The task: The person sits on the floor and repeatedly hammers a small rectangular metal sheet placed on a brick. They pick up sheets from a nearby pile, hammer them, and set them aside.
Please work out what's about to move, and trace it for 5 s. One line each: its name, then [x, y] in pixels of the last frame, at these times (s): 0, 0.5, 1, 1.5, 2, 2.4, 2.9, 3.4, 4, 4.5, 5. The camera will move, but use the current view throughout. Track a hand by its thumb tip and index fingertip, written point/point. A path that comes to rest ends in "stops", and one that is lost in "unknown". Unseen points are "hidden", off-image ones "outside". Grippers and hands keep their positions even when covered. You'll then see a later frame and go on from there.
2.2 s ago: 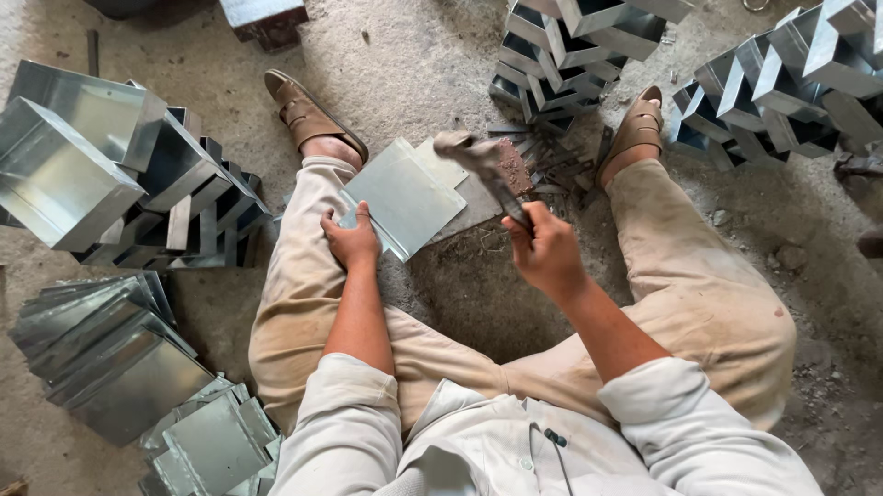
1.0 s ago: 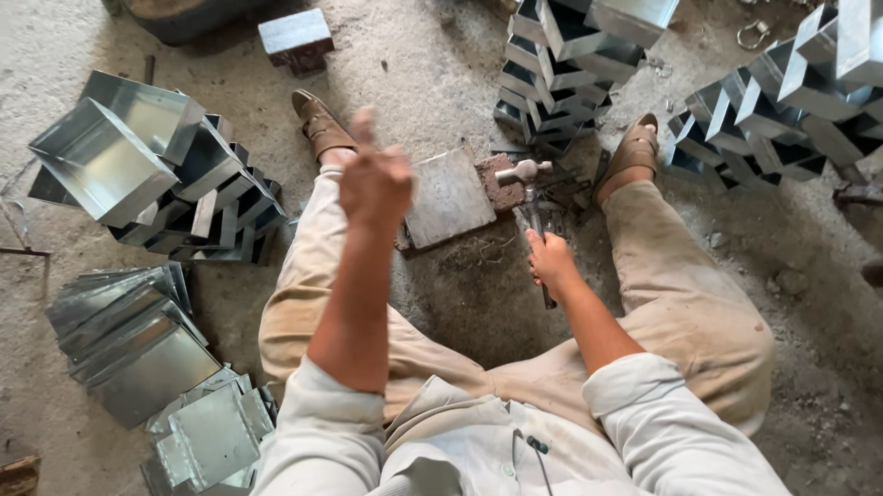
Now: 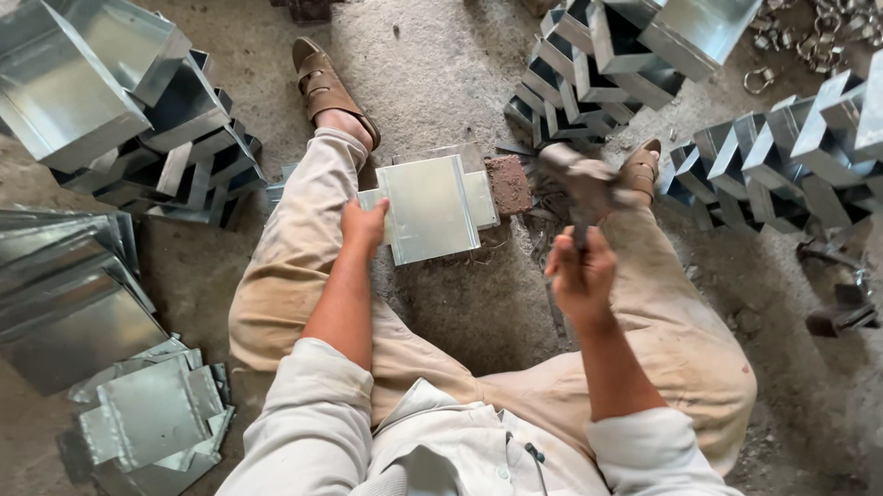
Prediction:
metal hammer: [582, 204] [526, 217] [672, 270] [771, 213] [665, 147] [495, 220] [498, 220] [583, 243] [534, 220] [681, 276] [797, 223]
notched rectangular metal sheet: [428, 208] [417, 185] [419, 191] stops
left hand: [388, 201]/[369, 200] [385, 188]/[353, 191] stops
right hand: [563, 237]/[560, 246] [505, 246]/[511, 250] [628, 284]/[610, 244] [671, 255]/[646, 225] [627, 214]/[606, 196] [506, 235]/[513, 252] [495, 241]/[510, 253] [532, 262]/[531, 249] [511, 255]/[514, 258] [621, 280]/[598, 236] [671, 252]/[635, 212]

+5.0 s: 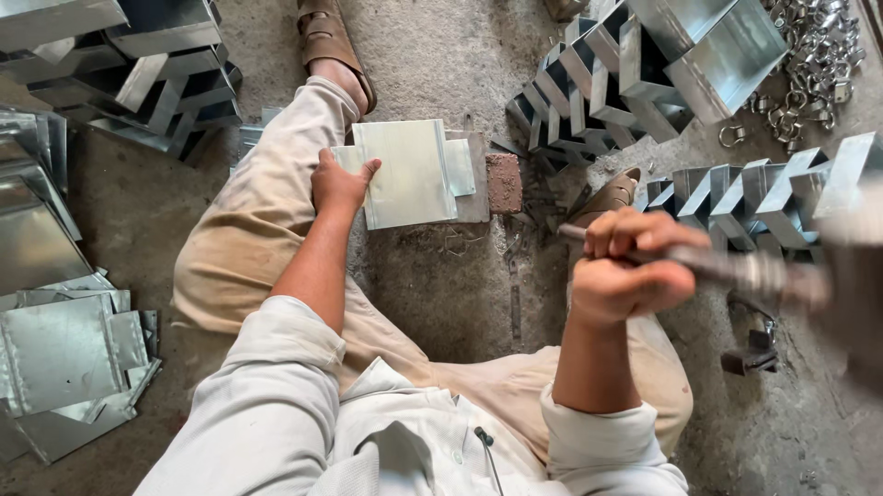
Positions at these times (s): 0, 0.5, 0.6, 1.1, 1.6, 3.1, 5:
metal hammer: [773, 278] [657, 148] [781, 255] [667, 151] [531, 163] [604, 265] [496, 193]
left hand: [381, 162]/[331, 156] [382, 164]/[330, 154] [382, 162]/[333, 156] [384, 171]/[332, 160] [382, 173]/[328, 159] [385, 176]/[333, 161] [386, 180]/[330, 160]
right hand: [663, 281]/[636, 240] [600, 209]/[583, 216] [651, 260]/[628, 236] [604, 203]/[585, 206] [517, 205]/[515, 215] [543, 252]/[547, 242] [482, 220]/[487, 221]

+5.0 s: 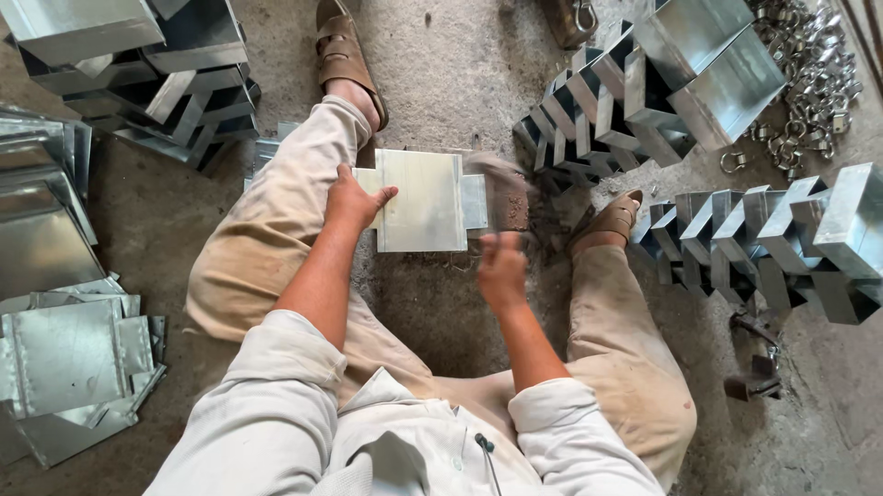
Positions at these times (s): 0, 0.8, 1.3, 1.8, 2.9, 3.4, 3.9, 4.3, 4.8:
metal hammer: [502, 207] [524, 162] [487, 198] [503, 188] [694, 255] [655, 150] [511, 189] [668, 196] [669, 249]
notched rectangular metal sheet: [421, 201] [419, 206] [417, 206] [419, 202] [420, 211] [419, 211] [417, 213] [453, 181] [422, 195]
left hand: [396, 192]/[343, 171] [396, 196]/[341, 168] [394, 195]/[344, 167] [394, 195]/[342, 168] [395, 204]/[343, 173] [393, 204]/[343, 174] [384, 195]/[347, 162] [393, 181]/[406, 174] [369, 212]/[340, 161]
right hand: [489, 233]/[493, 234] [531, 219]/[529, 223] [489, 230]/[496, 231] [504, 224]/[506, 225] [565, 227]/[564, 226] [558, 202]/[558, 207] [506, 220]/[500, 232] [645, 241]/[589, 226] [650, 277]/[603, 247]

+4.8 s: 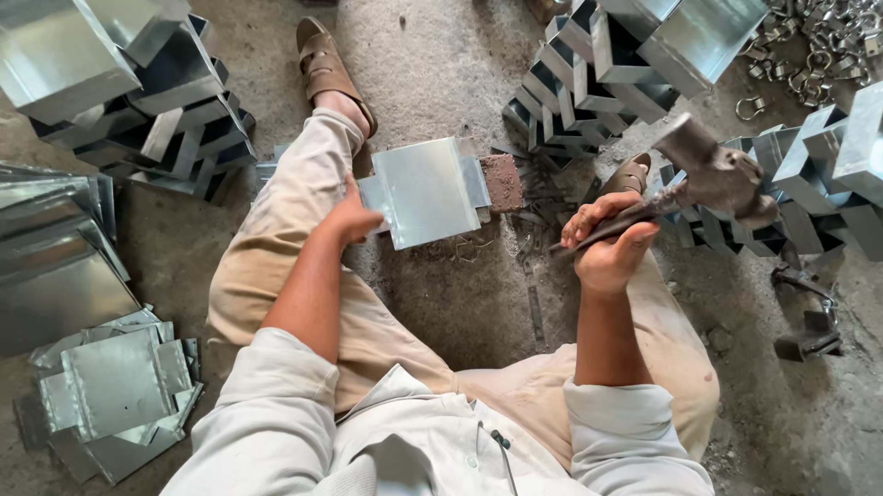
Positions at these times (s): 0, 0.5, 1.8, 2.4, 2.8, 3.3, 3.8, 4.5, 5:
metal hammer: [669, 201] [751, 260] [557, 234] [522, 216] [708, 238] [668, 162] [530, 167] [678, 199] [585, 147]
notched rectangular metal sheet: [426, 193] [405, 165] [406, 172] [405, 171] [409, 177] [408, 184] [409, 183] [409, 187] [408, 196]
left hand: [378, 220]/[342, 176] [379, 172]/[338, 176] [383, 168]/[323, 168] [381, 165]/[329, 171] [381, 168]/[336, 179] [383, 175]/[317, 167] [385, 181]/[320, 167] [385, 185]/[321, 168] [383, 189]/[318, 166]
right hand: [652, 235]/[602, 212] [667, 278]/[639, 230] [540, 256]/[526, 242] [520, 246]/[513, 236] [624, 261]/[596, 221] [632, 211]/[603, 204] [539, 219]/[529, 224] [609, 233]/[585, 218] [567, 210]/[550, 218]

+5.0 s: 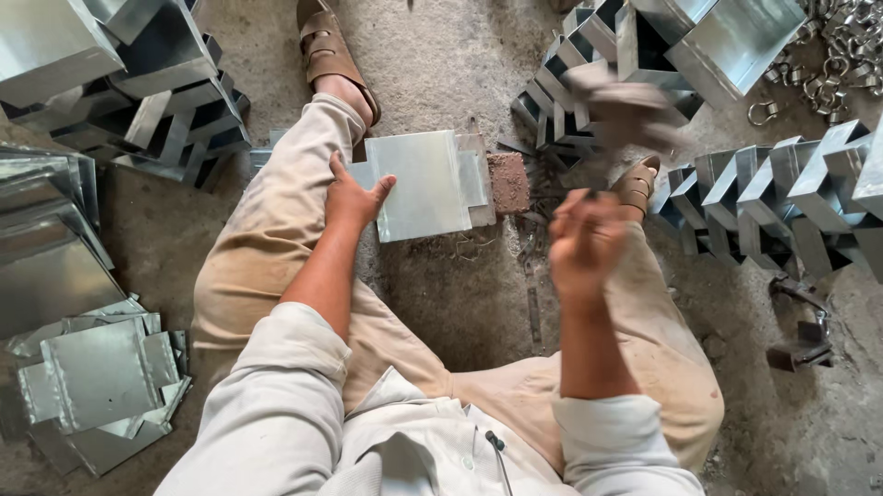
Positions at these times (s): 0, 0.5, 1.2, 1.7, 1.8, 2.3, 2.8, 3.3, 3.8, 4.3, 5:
metal hammer: [610, 149] [524, 166] [664, 154] [579, 138] [705, 177] [565, 131] [534, 143] [492, 183] [486, 195] [633, 154] [486, 181]
right hand: [587, 214]/[567, 220] [520, 207]/[516, 216] [607, 222]/[584, 207] [560, 205]/[551, 210] [621, 224]/[600, 208] [550, 196]/[547, 207] [525, 197]/[532, 214] [498, 215]/[508, 218] [498, 222]/[509, 224] [564, 174]/[558, 169] [491, 208]/[504, 209]

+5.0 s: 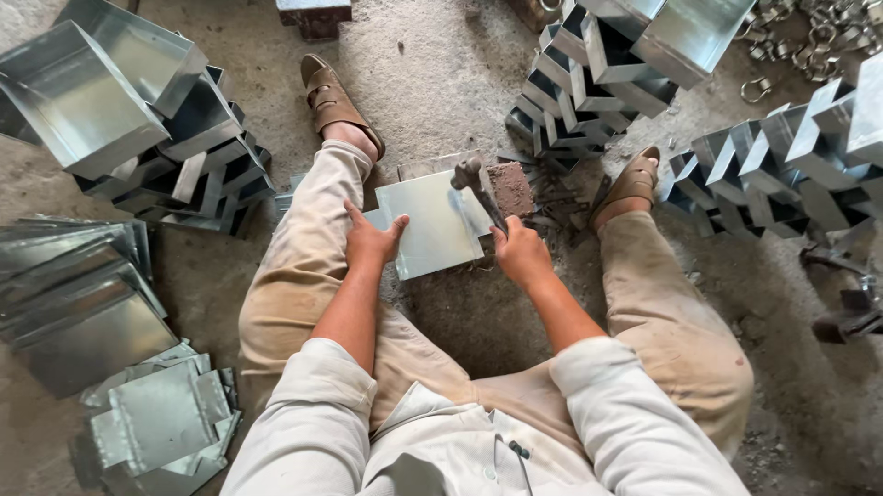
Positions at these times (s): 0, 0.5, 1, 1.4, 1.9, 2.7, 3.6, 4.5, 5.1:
metal hammer: [484, 201] [490, 206] [511, 199] [523, 212] [727, 168] [496, 181] [520, 207] [485, 199] [484, 185]
notched rectangular metal sheet: [429, 223] [429, 220] [422, 198] [421, 173] [468, 230] [459, 221] [440, 194] [191, 440] [191, 440]
left hand: [409, 221]/[337, 201] [403, 212]/[338, 202] [394, 203]/[333, 199] [381, 187]/[345, 163] [427, 276]/[456, 267] [415, 272]/[449, 261] [417, 252]/[434, 240] outside/[74, 491] [310, 334]/[302, 335]
right hand: [494, 226]/[507, 225] [500, 236]/[513, 235] [510, 244]/[523, 249] [525, 245]/[538, 254] [636, 199]/[632, 203] [506, 213]/[517, 212] [519, 238]/[528, 232] [501, 240]/[510, 214] [619, 212]/[619, 186]

